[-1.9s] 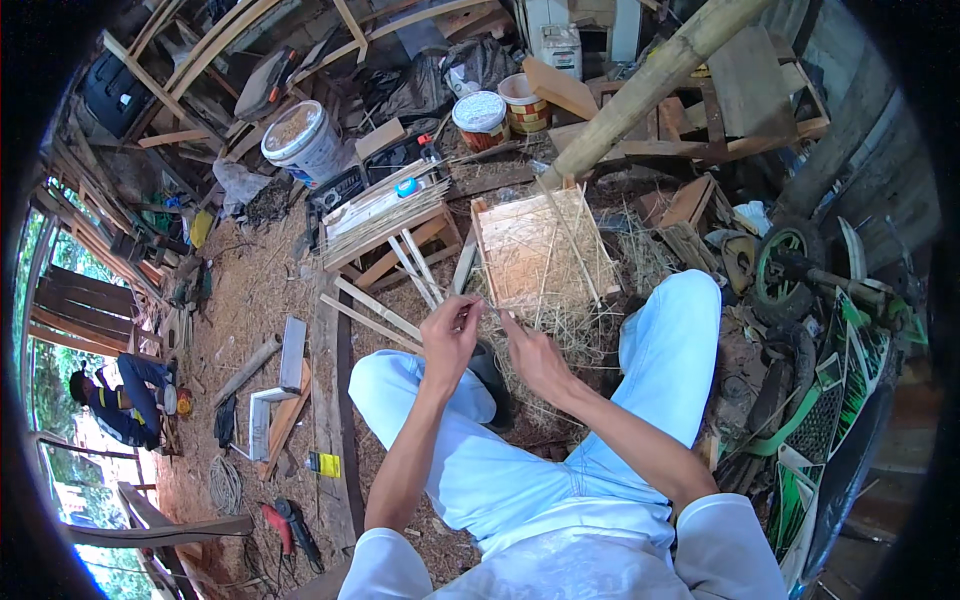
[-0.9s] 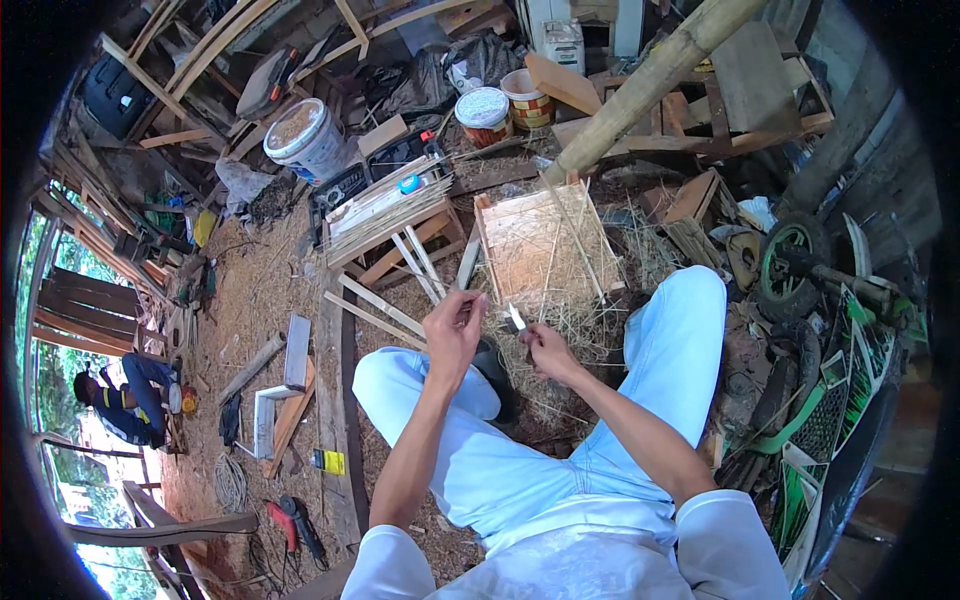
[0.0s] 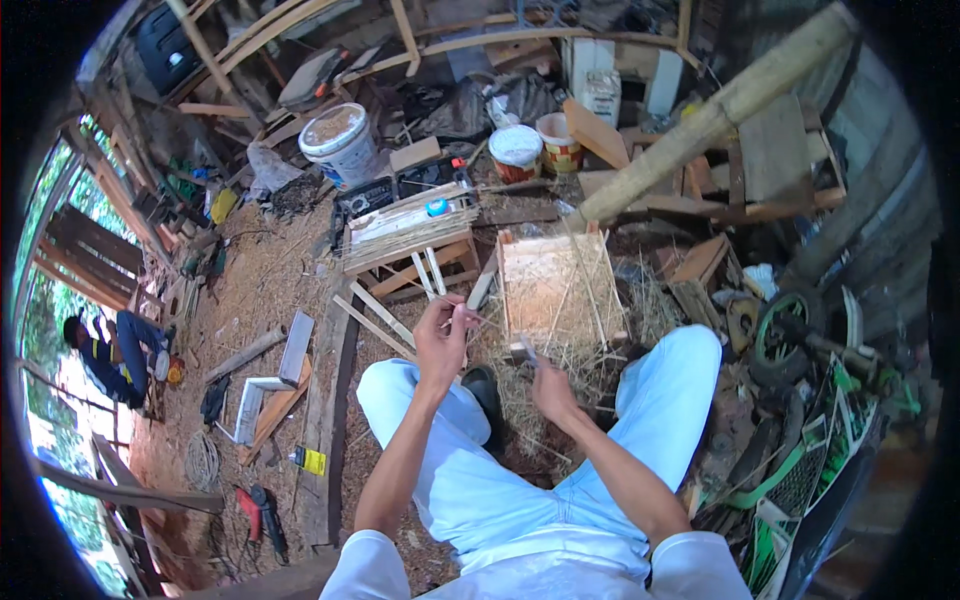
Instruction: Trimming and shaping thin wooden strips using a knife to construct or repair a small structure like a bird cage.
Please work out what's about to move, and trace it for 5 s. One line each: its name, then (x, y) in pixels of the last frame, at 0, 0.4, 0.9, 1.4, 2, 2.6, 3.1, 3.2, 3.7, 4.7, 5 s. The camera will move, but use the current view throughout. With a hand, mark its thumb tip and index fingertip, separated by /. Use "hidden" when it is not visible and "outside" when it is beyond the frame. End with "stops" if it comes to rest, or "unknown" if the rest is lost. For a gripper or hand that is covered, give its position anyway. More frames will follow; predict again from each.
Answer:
knife with dark handle: (533, 357) (538, 320) (562, 331) (546, 328) (566, 312) (682, 276) (631, 301) (670, 287) (630, 316) (612, 342) (590, 349)
thin bamboo strip: (471, 313) (453, 277) (434, 249) (465, 248) (576, 288) (550, 327) (551, 338) (550, 336) (561, 340) (575, 333) (592, 336)
left hand: (467, 304)/(467, 299) (464, 280)/(466, 272) (405, 223)/(413, 213) (467, 264)/(476, 252) (535, 334)/(542, 329) (519, 359)/(526, 350) (525, 362)/(530, 351) (514, 363)/(519, 355) (534, 361)/(537, 353) (532, 363)/(538, 356) (556, 362)/(561, 358)
right hand: (544, 370)/(541, 360) (532, 326)/(532, 320) (549, 348)/(554, 342) (544, 342)/(537, 335) (560, 301)/(539, 308) (663, 249)/(640, 244) (629, 274)/(607, 281) (667, 254)/(643, 256) (626, 291)/(603, 292) (629, 312)/(608, 313) (590, 334)/(571, 340)

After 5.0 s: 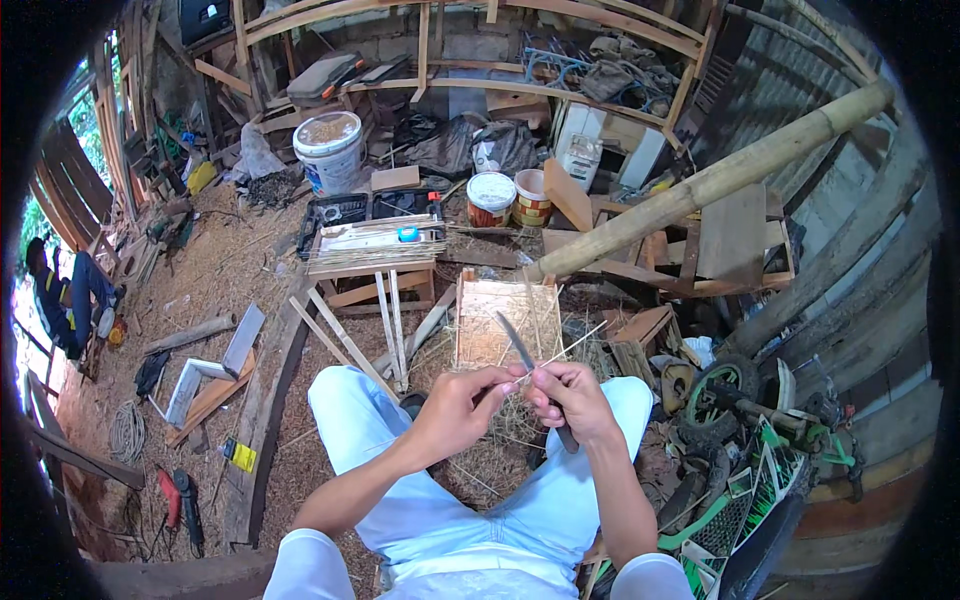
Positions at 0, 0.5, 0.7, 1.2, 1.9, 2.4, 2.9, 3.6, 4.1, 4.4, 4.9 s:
knife with dark handle: (537, 378) (588, 363) (525, 385) (542, 389) (589, 352) (550, 360) (567, 352) (551, 386) (615, 359) (525, 396) (571, 386)
thin bamboo strip: (540, 366) (507, 360) (540, 364) (537, 369) (490, 359) (503, 344) (554, 336) (567, 360) (554, 374) (584, 355) (568, 363)
left hand: (506, 385)/(510, 383) (479, 381)/(488, 382) (498, 384)/(506, 388) (499, 392)/(506, 397) (477, 358)/(487, 360) (492, 340)/(496, 333) (473, 388)/(487, 399) (492, 413)/(495, 417) (464, 417)/(469, 417) (491, 408)/(497, 400) (474, 415)/(480, 413)
right hand: (539, 364)/(520, 369) (595, 343)/(572, 337) (533, 373)/(511, 368) (548, 374)/(525, 366) (579, 344)/(569, 338) (533, 358)/(537, 342) (559, 341)/(557, 320) (548, 376)/(526, 379) (615, 342)/(595, 339) (536, 380)/(510, 379) (570, 367)/(545, 365)

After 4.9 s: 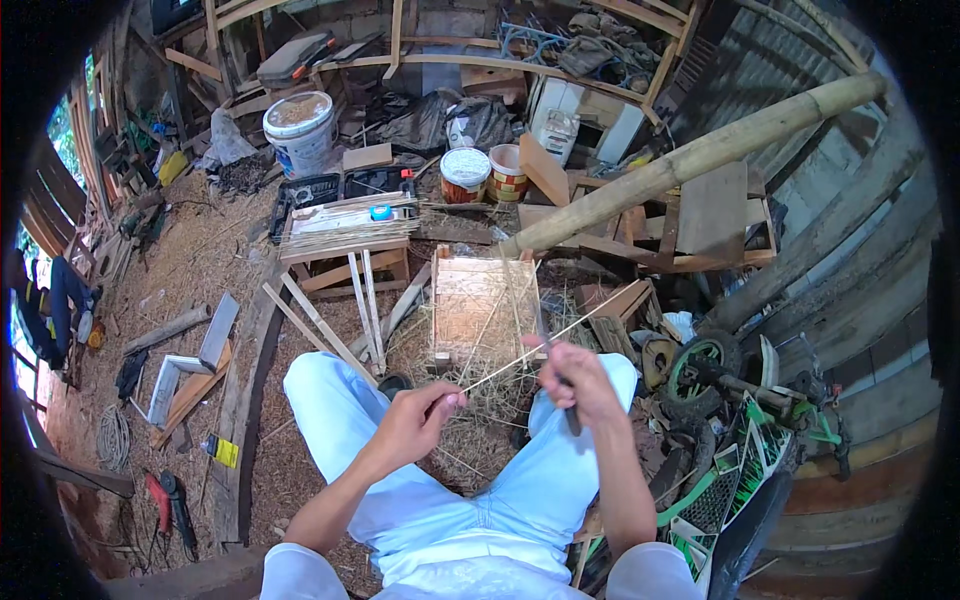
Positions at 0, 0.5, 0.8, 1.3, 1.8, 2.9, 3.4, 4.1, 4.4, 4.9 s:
knife with dark handle: (557, 364) (565, 361) (593, 342) (559, 367) (511, 391) (564, 365) (619, 340) (558, 371) (591, 351) (610, 339)
thin bamboo strip: (552, 340) (555, 354) (541, 362) (522, 313) (549, 315) (558, 352) (550, 359) (572, 343) (567, 351) (558, 353)
left hand: (456, 398)/(462, 395) (460, 405)/(466, 404) (448, 406)/(454, 406) (447, 379)/(452, 386) (470, 382)/(475, 383) (474, 408)/(477, 421) (455, 407)/(459, 422) (483, 391)/(483, 410) (479, 397)/(478, 414) (464, 397)/(465, 414)
right hand: (554, 345)/(528, 343) (565, 341)/(538, 353) (597, 325)/(574, 335) (560, 344)/(540, 347) (507, 373)/(494, 358) (568, 338)/(545, 348) (622, 313)/(602, 321) (553, 348)/(531, 354) (592, 327)/(570, 336) (614, 310)/(592, 321)

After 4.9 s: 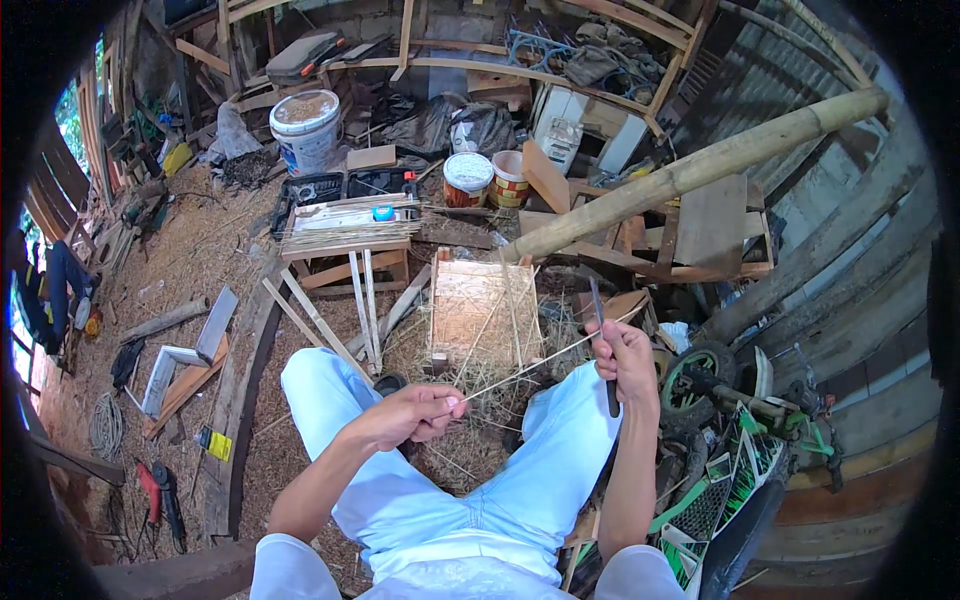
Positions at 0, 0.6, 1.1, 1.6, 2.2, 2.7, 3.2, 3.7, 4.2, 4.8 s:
knife with dark handle: (605, 343) (596, 342) (538, 363) (574, 361) (583, 347) (641, 319) (518, 358) (520, 375) (508, 379) (488, 353)
thin bamboo strip: (554, 355) (508, 290) (557, 325) (553, 345) (541, 353) (486, 312) (435, 266) (397, 248) (382, 259) (416, 282)
left hand: (460, 397)/(460, 413) (441, 364)/(445, 370) (479, 383)/(486, 396) (466, 396)/(471, 405) (461, 400)/(466, 412) (420, 380)/(425, 393) (474, 327)/(479, 322) (409, 257)/(414, 250) (365, 230)/(367, 219) (421, 284)/(422, 273)
right hand: (609, 316)/(588, 325) (598, 317)/(580, 311) (531, 339)/(508, 347) (567, 330)/(548, 339) (584, 315)/(567, 325) (643, 298)/(629, 305) (498, 347)/(497, 342) (500, 376)/(501, 373) (490, 385)/(493, 381) (469, 355)/(474, 356)

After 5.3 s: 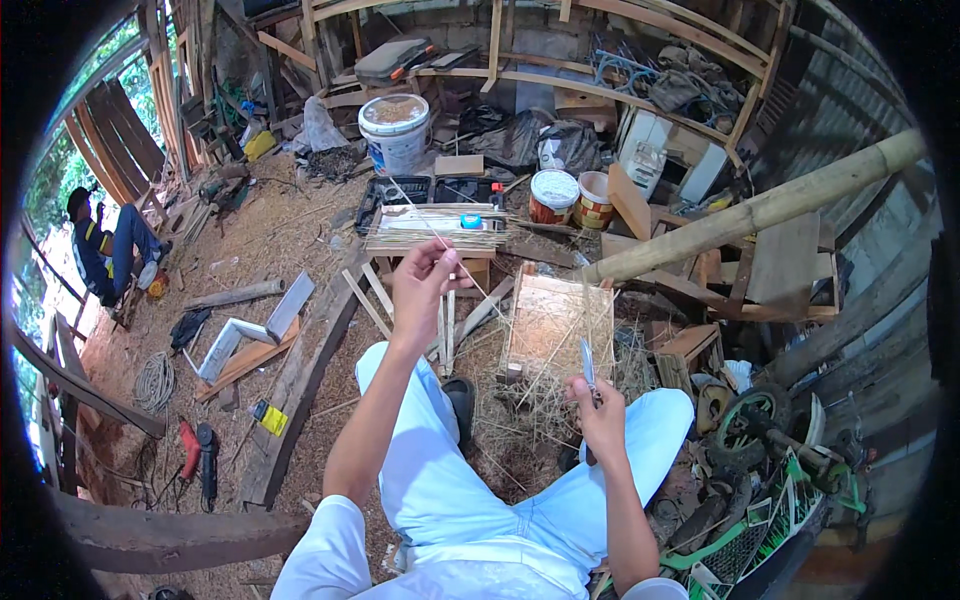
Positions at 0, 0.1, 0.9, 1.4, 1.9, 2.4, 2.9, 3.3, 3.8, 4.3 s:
knife with dark handle: (591, 387) (589, 382) (605, 358) (626, 359) (617, 377) (676, 364) (734, 362) (605, 379) (698, 364) (592, 374)
thin bamboo strip: (447, 250) (450, 251) (549, 336) (610, 348) (629, 367) (623, 380) (594, 366) (627, 360) (547, 348) (560, 352)
left hand: (450, 248)/(452, 240) (458, 253)/(458, 245) (551, 334)/(563, 326) (544, 390)/(548, 392) (553, 399)/(557, 392) (540, 408)/(542, 402) (522, 394)/(521, 398) (557, 388)/(559, 395) (517, 370)/(521, 379) (552, 345)/(551, 338)
right hand: (574, 380)/(572, 378) (574, 377)/(572, 372) (603, 347)/(595, 323) (627, 347)/(601, 330) (624, 366)/(591, 367) (685, 351)/(657, 353) (743, 342)/(721, 334) (615, 361)/(583, 355) (702, 344)/(680, 338) (591, 368)/(578, 353)

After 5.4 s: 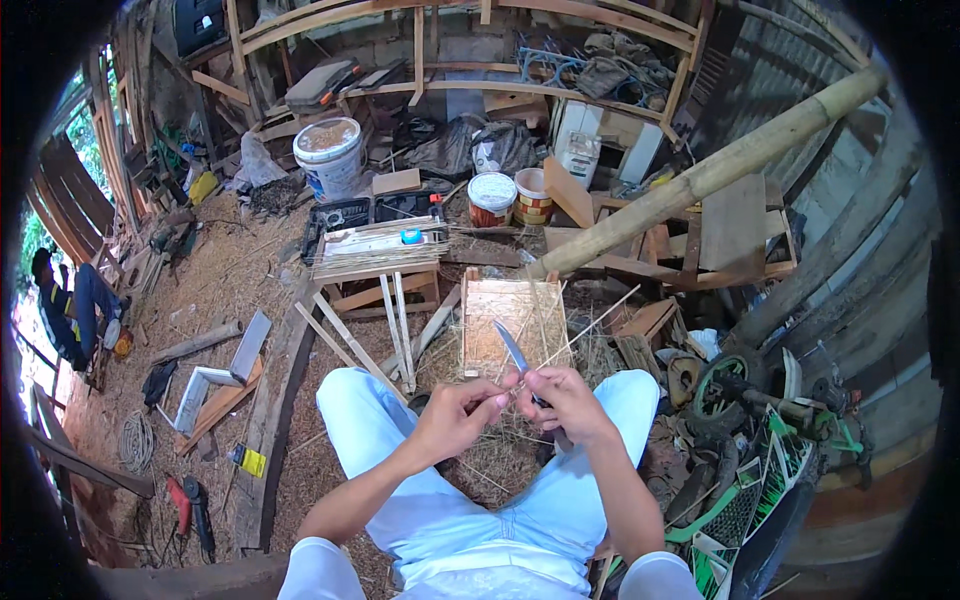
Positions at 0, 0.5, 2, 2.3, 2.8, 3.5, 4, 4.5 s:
knife with dark handle: (531, 382) (551, 377) (546, 386) (587, 360) (562, 378) (594, 368) (579, 374) (608, 358)
thin bamboo strip: (567, 348) (565, 354) (566, 354) (560, 363) (571, 357) (564, 362) (572, 364) (564, 376)
left hand: (499, 395)/(503, 396) (503, 400)/(509, 403) (510, 400)/(518, 402) (500, 409)/(507, 412) (508, 407)/(514, 405) (499, 408)/(506, 420) (507, 410)/(513, 423) (495, 415)/(500, 428)
right hand: (534, 366)/(510, 372) (549, 362)/(519, 368) (542, 372)/(522, 380) (579, 343)/(559, 350) (557, 364)/(534, 375) (588, 348)/(566, 354) (579, 359)/(548, 369) (608, 341)/(583, 353)

